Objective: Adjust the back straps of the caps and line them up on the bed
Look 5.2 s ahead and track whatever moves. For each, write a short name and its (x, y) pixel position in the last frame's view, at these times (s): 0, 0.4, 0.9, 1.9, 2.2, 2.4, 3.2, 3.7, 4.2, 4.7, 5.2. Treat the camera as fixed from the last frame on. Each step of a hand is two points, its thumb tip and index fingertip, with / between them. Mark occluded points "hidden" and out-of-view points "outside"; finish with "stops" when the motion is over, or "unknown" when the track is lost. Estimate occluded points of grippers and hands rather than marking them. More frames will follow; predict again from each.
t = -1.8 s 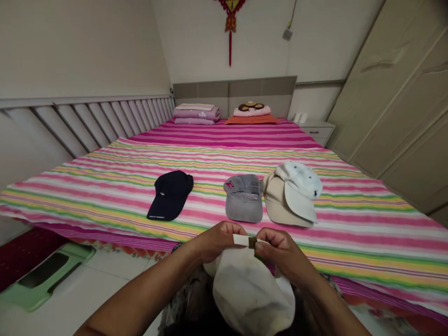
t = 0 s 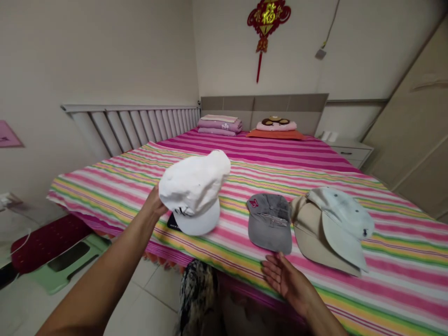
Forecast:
white CK cap: (195, 190) (191, 207) (200, 213) stops
gray cap: (270, 221) (270, 221) (256, 245) outside outside (296, 335) outside outside outside outside outside
left hand: (178, 182)/(182, 179) (180, 192)/(178, 186) unknown
right hand: (274, 250)/(269, 256) (276, 245)/(278, 249) (279, 278)/(279, 279) (303, 289)/(301, 281) (298, 288)/(291, 279) (295, 294)/(284, 280) (302, 284)/(301, 299) (290, 299)/(294, 317) (291, 299)/(280, 285) (302, 290)/(300, 293) (318, 275)/(316, 286)

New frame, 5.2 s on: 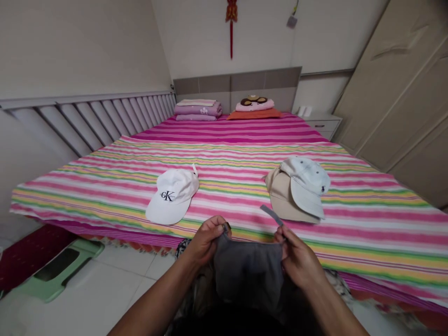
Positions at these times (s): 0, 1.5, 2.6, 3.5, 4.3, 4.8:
gray cap: (249, 271) (162, 193) (155, 197) stops
pale blue polo cap: (307, 182) (307, 182) (245, 241) (246, 281) (236, 279) (235, 277)
left hand: (228, 228)/(227, 231) (164, 164)/(159, 162) (235, 184)/(243, 193) (234, 232)/(247, 230) (239, 227)/(234, 229) (228, 225)/(230, 217)
right hand: (278, 227)/(279, 236) (309, 209)/(305, 204) (281, 268)/(278, 255) (259, 225)/(260, 221) (252, 225)/(255, 223) (245, 221)/(250, 219)

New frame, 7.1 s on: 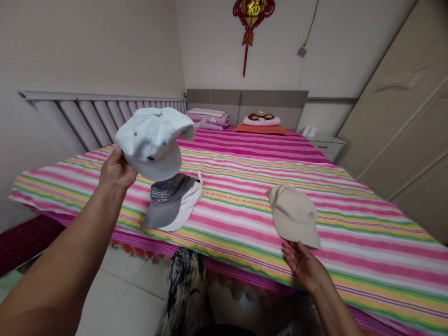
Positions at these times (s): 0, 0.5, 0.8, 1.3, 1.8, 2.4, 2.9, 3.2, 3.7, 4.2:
pale blue polo cap: (153, 141) (158, 164) (161, 177) (166, 199) stops
beige cap: (294, 214) (294, 213) (293, 213) (275, 217) (225, 308) (243, 330) (243, 318) (238, 304) (225, 297) (221, 275)
right hand: (293, 243)/(292, 243) (305, 239)/(310, 238) (304, 240)/(308, 234) (289, 261)/(289, 251) (273, 256)/(267, 253) (258, 245)/(263, 253) (250, 260)/(256, 269) (268, 239)/(273, 253) (255, 280)/(252, 275) (258, 229)/(262, 232)

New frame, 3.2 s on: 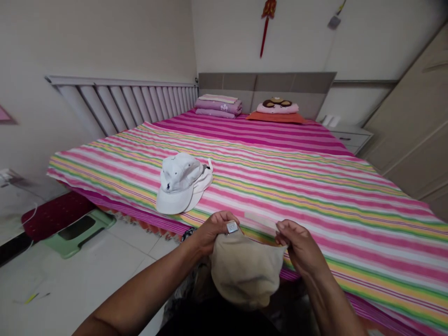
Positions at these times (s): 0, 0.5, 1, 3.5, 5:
beige cap: (246, 269) (235, 263) (233, 248) (198, 177) (201, 178)
left hand: (237, 228)/(237, 225) (234, 216)/(233, 217) (209, 239)/(218, 236) (187, 174)/(190, 179) (228, 258)/(225, 266)
right hand: (276, 223)/(280, 236) (261, 258)/(258, 254) (267, 213)/(270, 217) (208, 193)/(210, 193) (246, 271)/(254, 280)

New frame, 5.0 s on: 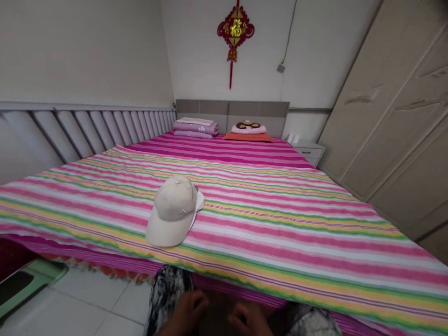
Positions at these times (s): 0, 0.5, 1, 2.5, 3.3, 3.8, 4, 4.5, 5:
beige cap: (173, 208) (173, 208) (173, 208) (224, 239) (232, 277) (237, 302) (236, 312) (235, 316) (232, 318)
left hand: (208, 298)/(205, 311) (210, 215)/(213, 248) unknown
right hand: (228, 312)/(238, 322) (307, 228)/(279, 241) (275, 231)/(264, 243) (258, 248)/(243, 240) (262, 271)/(257, 256) (273, 298)/(264, 283) (275, 290)/(269, 290) (278, 283)/(272, 287) (277, 264)/(267, 267)

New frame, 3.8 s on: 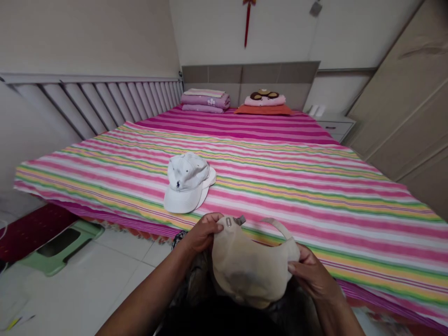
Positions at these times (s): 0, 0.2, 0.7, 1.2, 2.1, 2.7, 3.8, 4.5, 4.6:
beige cap: (252, 266) (252, 274) (251, 277) stops
left hand: (223, 228)/(225, 225) (229, 233)/(227, 233) (238, 228)/(236, 229) (244, 228)/(245, 219) (250, 224)/(243, 223) (248, 243)/(246, 224) (242, 235)/(246, 223) (244, 236)/(246, 224) (245, 237)/(247, 224)
right hand: (287, 266)/(278, 252) (291, 259)/(283, 258) (295, 253)/(288, 257) (297, 236)/(285, 238) (285, 238)/(280, 243) (279, 236)/(279, 245) (271, 237)/(277, 249) (264, 239)/(258, 241) (262, 240)/(258, 245)

